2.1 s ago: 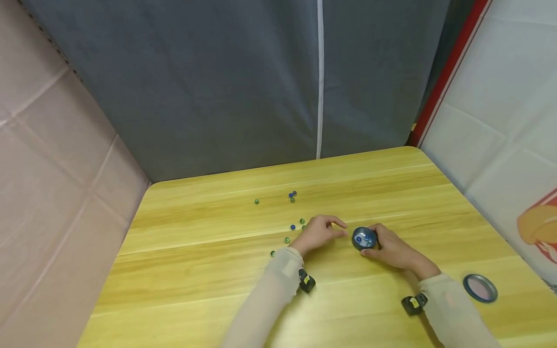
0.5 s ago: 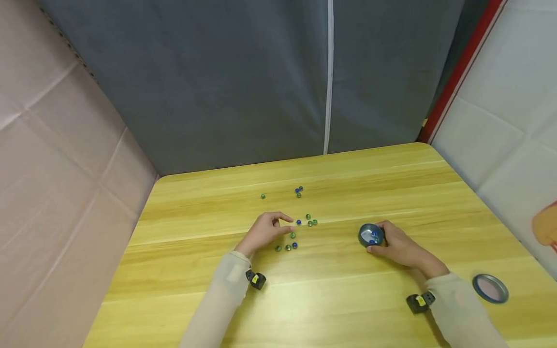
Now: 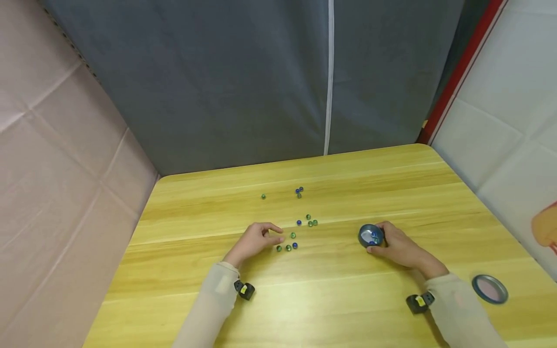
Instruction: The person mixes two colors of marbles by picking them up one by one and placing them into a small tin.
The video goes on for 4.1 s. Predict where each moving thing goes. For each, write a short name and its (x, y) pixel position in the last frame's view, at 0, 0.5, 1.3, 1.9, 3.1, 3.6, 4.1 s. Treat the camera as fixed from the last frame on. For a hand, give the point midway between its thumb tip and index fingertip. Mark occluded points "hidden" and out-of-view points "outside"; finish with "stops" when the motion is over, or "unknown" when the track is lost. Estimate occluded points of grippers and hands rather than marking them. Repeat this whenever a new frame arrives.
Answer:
green glass marble: (278, 248) (278, 248) (279, 247) (279, 247) (280, 246) (280, 246) (286, 234)
left hand: (283, 238) (281, 245) (281, 249) (281, 252) (281, 250) (281, 249) (289, 236)

